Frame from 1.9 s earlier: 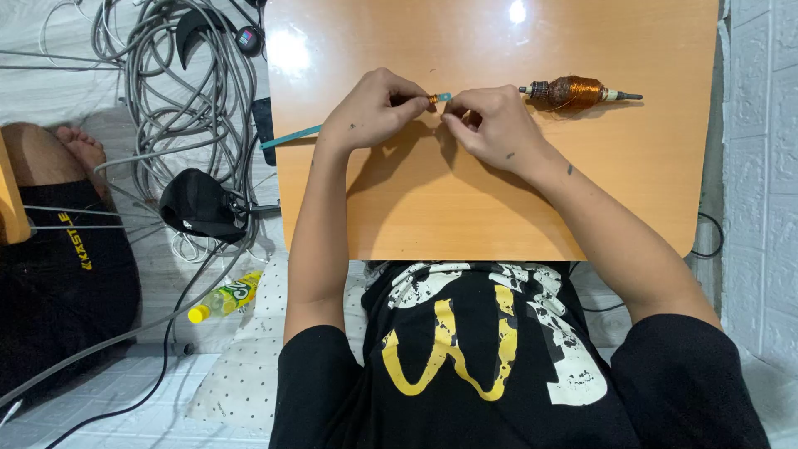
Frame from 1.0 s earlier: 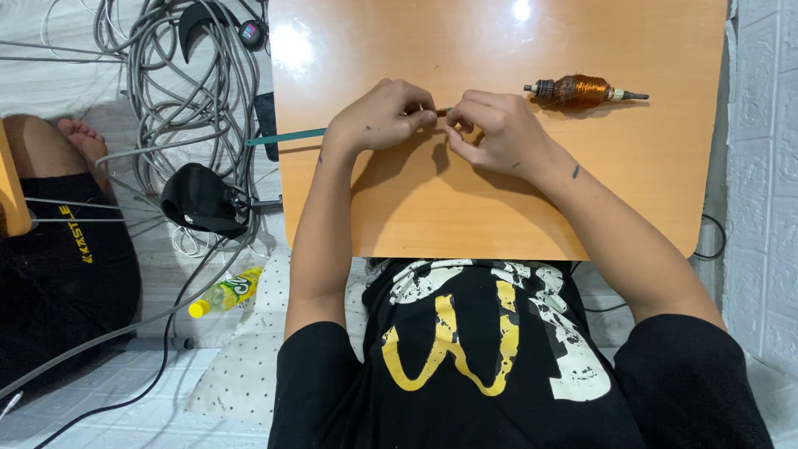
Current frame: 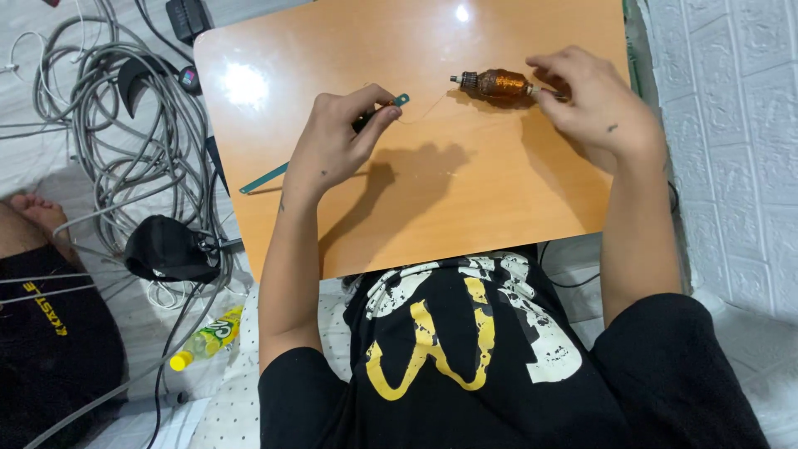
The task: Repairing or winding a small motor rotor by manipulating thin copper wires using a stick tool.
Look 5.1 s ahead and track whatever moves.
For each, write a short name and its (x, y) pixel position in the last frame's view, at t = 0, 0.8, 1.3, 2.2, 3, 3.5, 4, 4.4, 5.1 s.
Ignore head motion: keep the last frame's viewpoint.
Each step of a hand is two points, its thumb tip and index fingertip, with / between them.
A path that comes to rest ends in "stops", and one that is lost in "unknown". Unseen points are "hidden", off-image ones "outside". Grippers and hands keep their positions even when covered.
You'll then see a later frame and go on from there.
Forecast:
copper-wound motor rotor: (503, 84) (504, 88) (504, 90) (503, 93) (499, 85) (502, 78) (475, 118) (472, 121) (472, 105)
teal hacksaw blade: (324, 146) (400, 61) (358, 91) (302, 151) (299, 156) (295, 157) (287, 146) (271, 134) (212, 95)
left hand: (396, 109)/(394, 117) (453, 16)/(452, 39) (426, 38)/(425, 58) (379, 122)/(377, 126) (374, 128)/(372, 131) (369, 126)/(369, 129) (348, 108)/(346, 107) (329, 82)/(330, 86) (238, 49)/(246, 58)
right hand: (539, 91)/(529, 60) (539, 91)/(534, 78) (536, 89)/(529, 77) (511, 123)/(505, 71) (505, 101)/(501, 62) (504, 100)/(509, 53) (506, 107)/(477, 86) (517, 97)/(496, 102) (499, 73)/(487, 72)

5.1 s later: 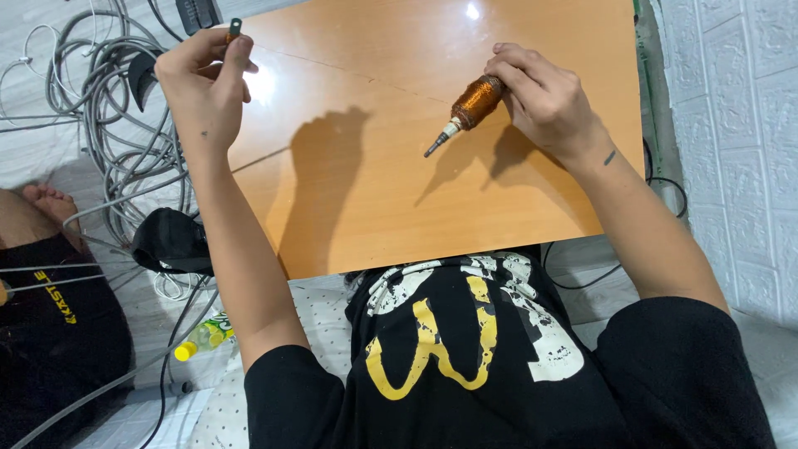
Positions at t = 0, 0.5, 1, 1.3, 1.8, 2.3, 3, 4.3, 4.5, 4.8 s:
copper-wound motor rotor: (476, 101) (459, 101) (459, 101) (460, 102) (454, 103) (459, 99) (462, 95) (464, 84) (466, 85) (463, 90)
teal hacksaw blade: (217, 87) (277, 124) (360, 128) (369, 121) (357, 116) (379, 117) (378, 143) (367, 142) stops
left hand: (243, 41)/(251, 50) (334, 73)/(339, 75) (430, 76)/(424, 94) (450, 84)/(438, 102) (454, 94)/(440, 106) (428, 73)/(423, 95) (428, 82)/(428, 103) (406, 79)/(405, 103) stops
right hand: (504, 68)/(492, 68) (502, 91)/(480, 77) (496, 90)/(479, 82) (500, 97)/(480, 86) (499, 101)/(479, 88) (496, 82)/(481, 77) (501, 75)/(483, 70) (501, 72)/(489, 58) (498, 83)/(489, 59) (473, 94)/(472, 75)

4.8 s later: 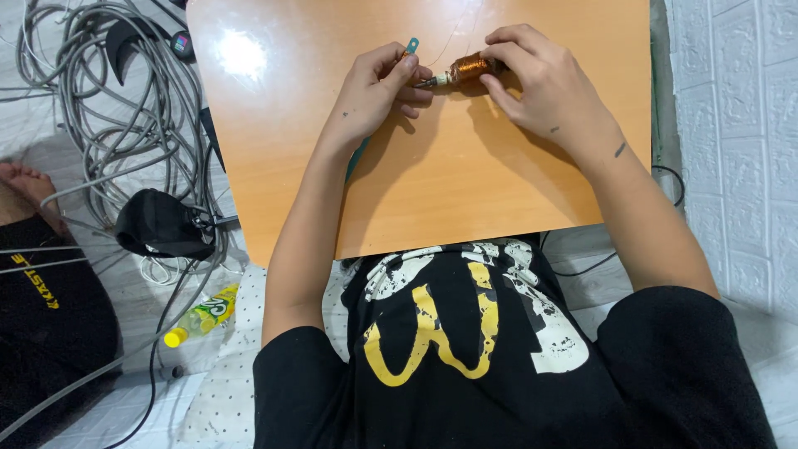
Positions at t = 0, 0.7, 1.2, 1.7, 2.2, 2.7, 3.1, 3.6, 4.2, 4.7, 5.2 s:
teal hacksaw blade: (370, 125) (368, 126) (375, 124) (376, 123) (375, 124) (374, 125) (375, 123) (371, 127) (325, 91) (324, 68) (322, 40)
left hand: (415, 57)/(415, 80) (415, 59)/(421, 72) (423, 59)/(441, 67) (423, 57)/(424, 78) (421, 58)/(423, 78) (420, 57)/(417, 82) (423, 58)/(417, 82) (420, 54)/(433, 66) (413, 12)/(400, 33) unknown
right hand: (485, 74)/(485, 53) (481, 46)/(486, 51) (492, 46)/(485, 50) (501, 32)/(489, 23) (501, 31)/(484, 16) (503, 43)/(495, 54) (490, 57)/(476, 62) (492, 54)/(493, 56) (523, 34)/(523, 33) (500, 54)/(503, 50) (457, 11)/(457, 11)

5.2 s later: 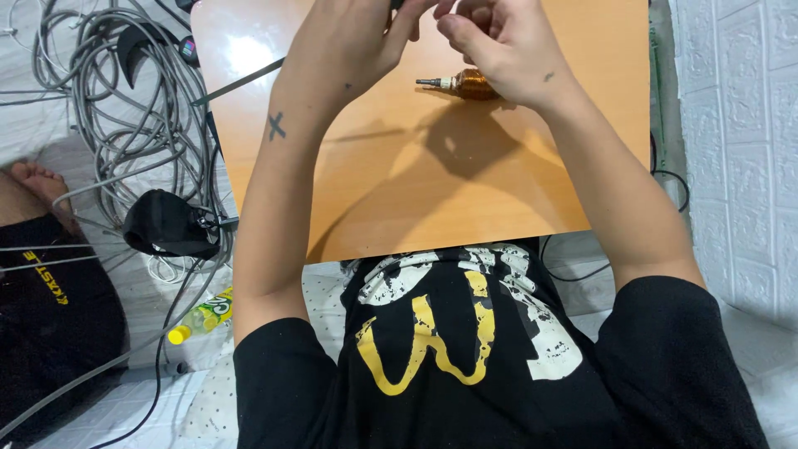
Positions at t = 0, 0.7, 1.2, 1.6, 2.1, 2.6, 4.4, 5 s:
teal hacksaw blade: (312, 51) (293, 74) (313, 76) (306, 69) (302, 81) (309, 62) hidden hidden
left hand: (423, 1)/(417, 9) (393, 49)/(396, 66) (409, 74)/(406, 95) (393, 33)/(393, 53) (404, 75)/(404, 100) (420, 80)/(410, 99) unknown
right hand: (446, 21)/(446, 21) (429, 55)/(429, 59) (424, 29)/(430, 36) (429, 67)/(424, 71) (434, 64)/(434, 74) (441, 44)/(439, 49) (439, 52)/(439, 53) (491, 42)/(484, 40)

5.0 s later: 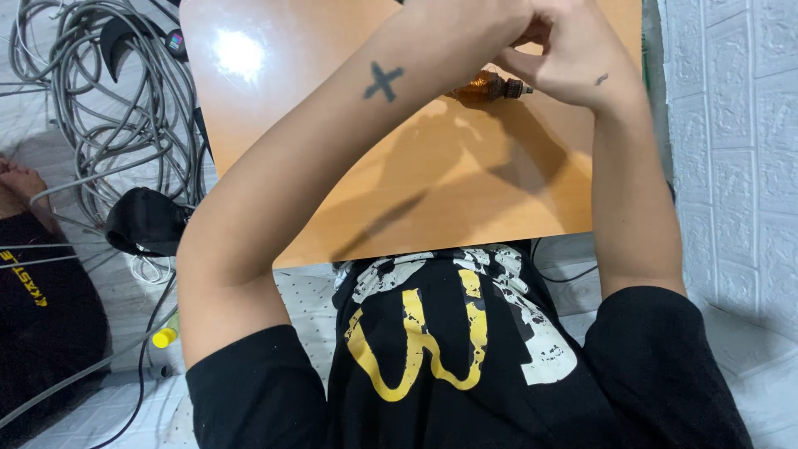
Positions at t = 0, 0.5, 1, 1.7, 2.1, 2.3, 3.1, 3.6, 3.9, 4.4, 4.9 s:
copper-wound motor rotor: (478, 89) (478, 89) (469, 85) (469, 91) (470, 94) (471, 94) (472, 96) (471, 99) (474, 100) (474, 97) (460, 91)
teal hacksaw blade: hidden hidden (538, 28) (536, 25) (532, 29) (530, 31) (515, 37) (508, 36) (505, 30) (492, 28) (491, 28)
right hand: (494, 47)/(487, 45) (517, 53)/(515, 50) (505, 75)/(508, 70) (500, 46)/(500, 53) (489, 60)/(498, 59) (484, 68)/(496, 60) (476, 70)/(487, 66) (471, 73)/(482, 61) (471, 74)/(487, 63) (468, 87)/(466, 74) (462, 84)/(465, 84)

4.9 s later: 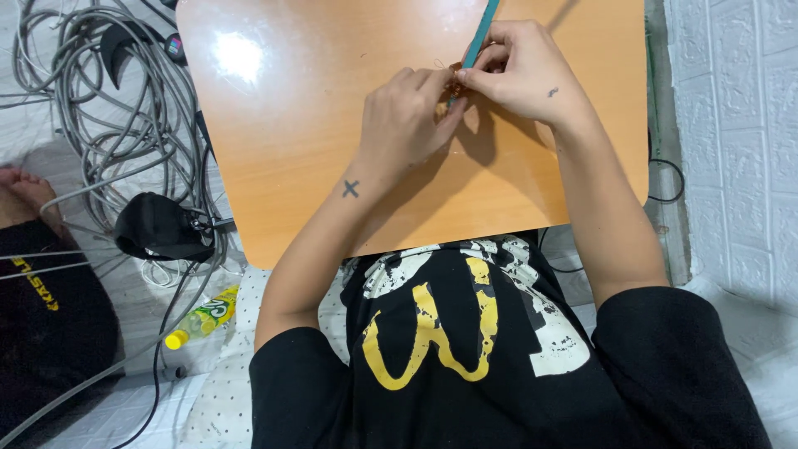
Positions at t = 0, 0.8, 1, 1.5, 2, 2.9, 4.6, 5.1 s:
teal hacksaw blade: (489, 12) (498, 30) (495, 41) (489, 61) (496, 57) (388, 87) hidden outside
left hand: (466, 96)/(449, 80) (425, 97)/(427, 95) (397, 113)/(402, 107) (386, 127)/(387, 130) (406, 137)/(406, 134) (284, 101)/(285, 101) unknown
right hand: (461, 73)/(464, 72) (471, 57)/(471, 63) (472, 52)/(478, 62) (474, 51)/(480, 56) (434, 81)/(442, 86) (472, 46)/(474, 55) (494, 98)/(494, 100) (483, 63)/(474, 45)

